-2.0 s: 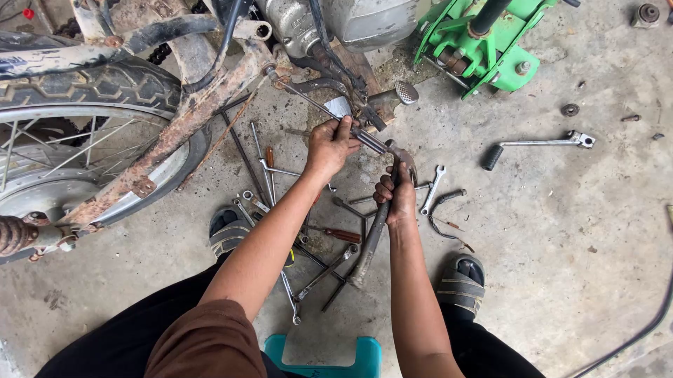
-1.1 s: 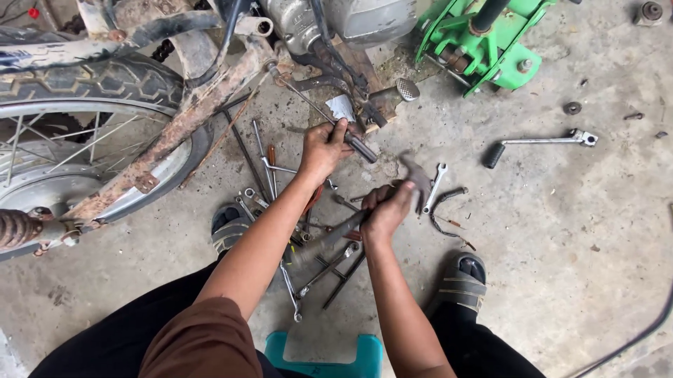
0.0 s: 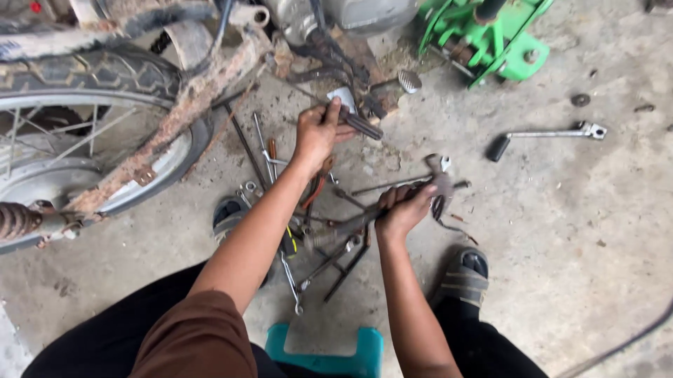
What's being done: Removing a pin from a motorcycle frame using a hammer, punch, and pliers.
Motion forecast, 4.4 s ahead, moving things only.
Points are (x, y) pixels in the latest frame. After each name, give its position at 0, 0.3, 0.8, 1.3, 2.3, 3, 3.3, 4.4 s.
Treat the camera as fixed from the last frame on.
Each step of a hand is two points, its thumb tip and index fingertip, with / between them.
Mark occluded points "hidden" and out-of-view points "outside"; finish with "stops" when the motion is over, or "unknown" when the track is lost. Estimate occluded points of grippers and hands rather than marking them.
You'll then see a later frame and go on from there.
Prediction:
claw hammer with gray grip: (379, 210) (377, 208) (397, 214) (383, 210) stops
long screwdriver with dark brown handle: (329, 107) (320, 128) (261, 141) (254, 141) (237, 109) (293, 141) (263, 113) (246, 112)
left hand: (336, 97)/(346, 111) (328, 120)/(342, 133) (285, 151)/(281, 155) (269, 155)/(266, 158) (249, 123)/(255, 110) (286, 156)/(285, 125) (265, 132)/(269, 117) (244, 130)/(251, 126)
right hand: (432, 186)/(414, 194) (423, 175)/(407, 177) (369, 184)/(375, 178) (269, 85)/(278, 69) (262, 75)/(247, 87) (300, 108)/(306, 112) (269, 83)/(254, 105) (262, 88)/(243, 112)

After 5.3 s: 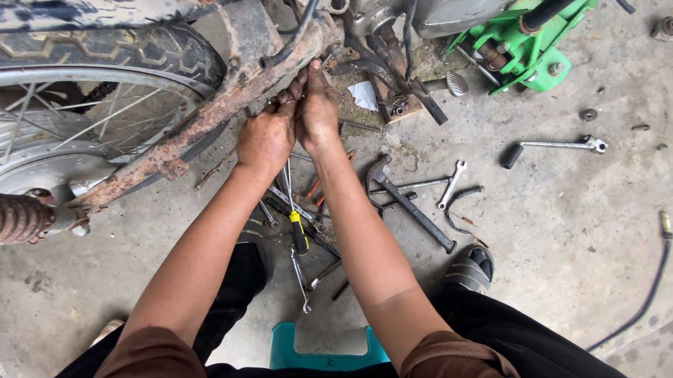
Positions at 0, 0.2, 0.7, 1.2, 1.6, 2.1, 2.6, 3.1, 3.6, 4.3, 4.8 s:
long screwdriver with dark brown handle: (294, 100) (320, 124) (283, 108) (283, 105) (281, 96) (283, 91) (287, 90) (303, 108) (353, 138) (324, 122) (315, 113)
left hand: (293, 118)/(296, 99) (309, 144)/(311, 133) (277, 128)/(279, 113) (275, 119)/(280, 105) (269, 118)/(277, 101) (270, 111)/(276, 95) (272, 102)/(272, 90) (300, 130)/(304, 122) (352, 123)/(364, 122) (320, 138)/(331, 130) (317, 127)/(320, 115)
right hand: (314, 63)/(301, 82) (333, 88)/(322, 105) (297, 87)/(276, 91) (304, 81)/(283, 86) (304, 78)/(287, 82) (300, 70)/(286, 81) (304, 74)/(295, 91) (313, 77)/(296, 92) (339, 75)/(330, 96) (328, 80)/(313, 97) (325, 76)/(307, 92)

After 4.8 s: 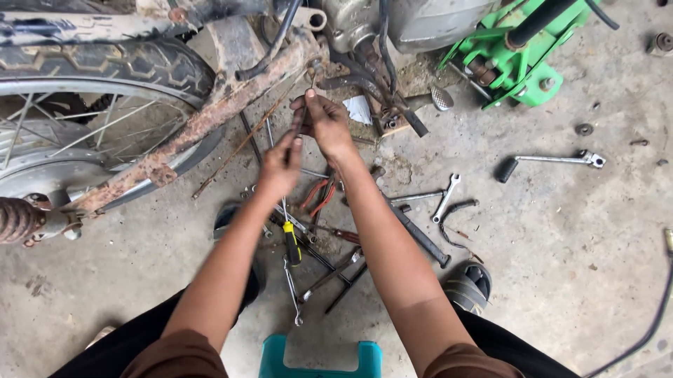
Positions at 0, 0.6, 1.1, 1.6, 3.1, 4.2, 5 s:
claw hammer with gray grip: (408, 225) (408, 225) (408, 225) (408, 225) (408, 225) (390, 223) (393, 201)
long screwdriver with dark brown handle: (300, 126) (275, 110) (308, 135) (343, 156) (288, 176) (328, 147) (262, 101)
left hand: (301, 140)/(305, 128) (277, 114)/(267, 134) (313, 144)/(323, 165) (345, 152)/(353, 172) (294, 169)/(301, 186) (325, 167)/(331, 148) (252, 119)/(260, 117)
right hand: (309, 91)/(293, 106) (301, 82)/(281, 92) (313, 89)/(298, 115) (338, 108)/(326, 121) (325, 93)/(322, 95) (389, 184)/(380, 201) (398, 160)/(384, 173)

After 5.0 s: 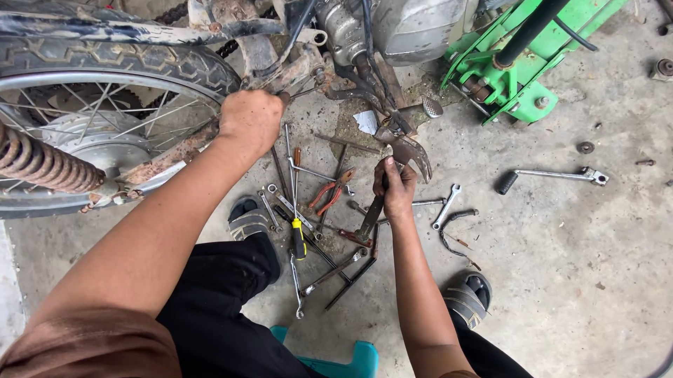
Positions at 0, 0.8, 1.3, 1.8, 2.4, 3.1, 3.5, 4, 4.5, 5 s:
claw hammer with gray grip: (383, 193) (388, 193) (389, 196) (389, 197) (394, 199) (361, 194) (358, 198) (367, 196) (359, 245) (353, 238)
long screwdriver with dark brown handle: (276, 102) (270, 87) (269, 86) (266, 85) (267, 83) (325, 145) (305, 143) (294, 136) (308, 126) (310, 138)
left hand: (266, 115)/(273, 115) (257, 104)/(266, 103) (268, 98)/(275, 91) (265, 96)/(270, 92) (262, 95)/(272, 86) (326, 152)/(324, 140) (306, 155)/(310, 138) (298, 142)/(303, 129) (311, 125)/(314, 117) (308, 140)/(316, 133)
right hand: (389, 158)/(377, 170) (398, 158)/(384, 173) (403, 158)/(388, 173) (403, 160)/(388, 173) (410, 159)/(392, 173) (353, 163)/(352, 171) (365, 159)/(347, 171) (372, 161)/(350, 170) (301, 264)/(305, 247) (297, 242)/(300, 227)

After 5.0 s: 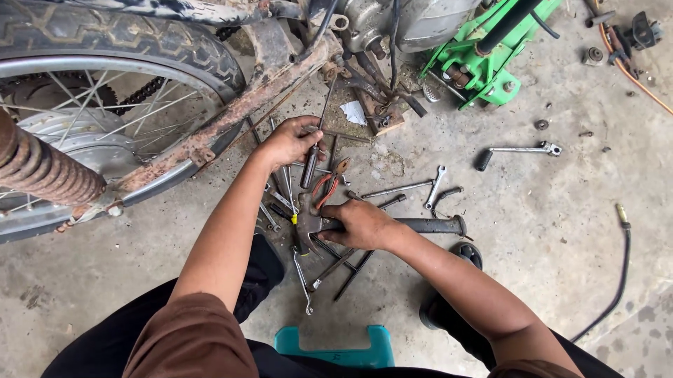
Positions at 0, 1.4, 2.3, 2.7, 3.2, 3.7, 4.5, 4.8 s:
claw hammer with gray grip: (379, 225) (365, 234) (364, 230) (358, 239) (357, 235) (358, 232) (366, 227) (379, 223)
left hand: (317, 133)/(323, 126) (313, 121)/(321, 113) (312, 132)/(322, 125) (314, 131)/(323, 124) (314, 132)/(323, 124) (318, 134)/(324, 125) (326, 134)/(334, 126) (323, 145)/(326, 139)
right hand: (323, 236)/(321, 221) (318, 236)/(316, 227) (316, 232)/(312, 221) (308, 232)/(310, 226) (310, 230)/(311, 219) (307, 229)/(313, 220) (317, 240)/(314, 230) (330, 223)/(330, 212)

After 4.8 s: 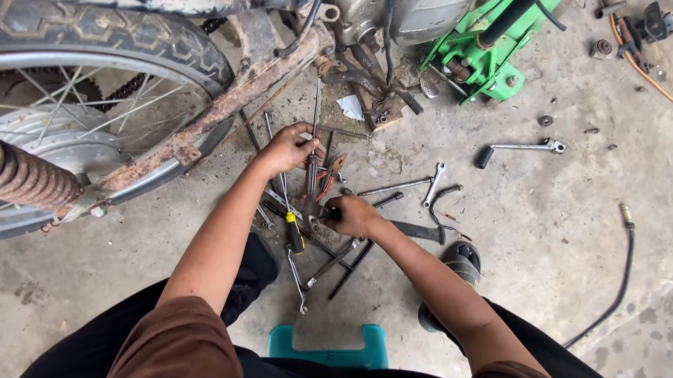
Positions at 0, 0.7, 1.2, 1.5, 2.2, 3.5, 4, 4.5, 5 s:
claw hammer with gray grip: (373, 223) (365, 210) (374, 197) (375, 195) (396, 179) (369, 211) (374, 217) (371, 214) (362, 212)
long screwdriver with dark brown handle: (314, 139) (344, 131) (351, 122) (352, 122) (364, 117) (356, 111) (353, 110) stops
left hand: (316, 142)/(319, 135) (348, 132)/(340, 128) (359, 123)/(351, 119) (363, 125)/(355, 120) (370, 140)/(377, 128) (366, 135)/(375, 122) (362, 135)/(366, 124) (363, 135)/(368, 123) (358, 136)/(362, 125)
right hand: (323, 223)/(324, 211) (367, 159)/(361, 167) (366, 155)/(370, 156) (367, 156)/(372, 156) (404, 132)/(403, 145) (412, 184)/(390, 186) (413, 181)/(392, 185) (418, 175)/(393, 179) (407, 174)/(382, 179)

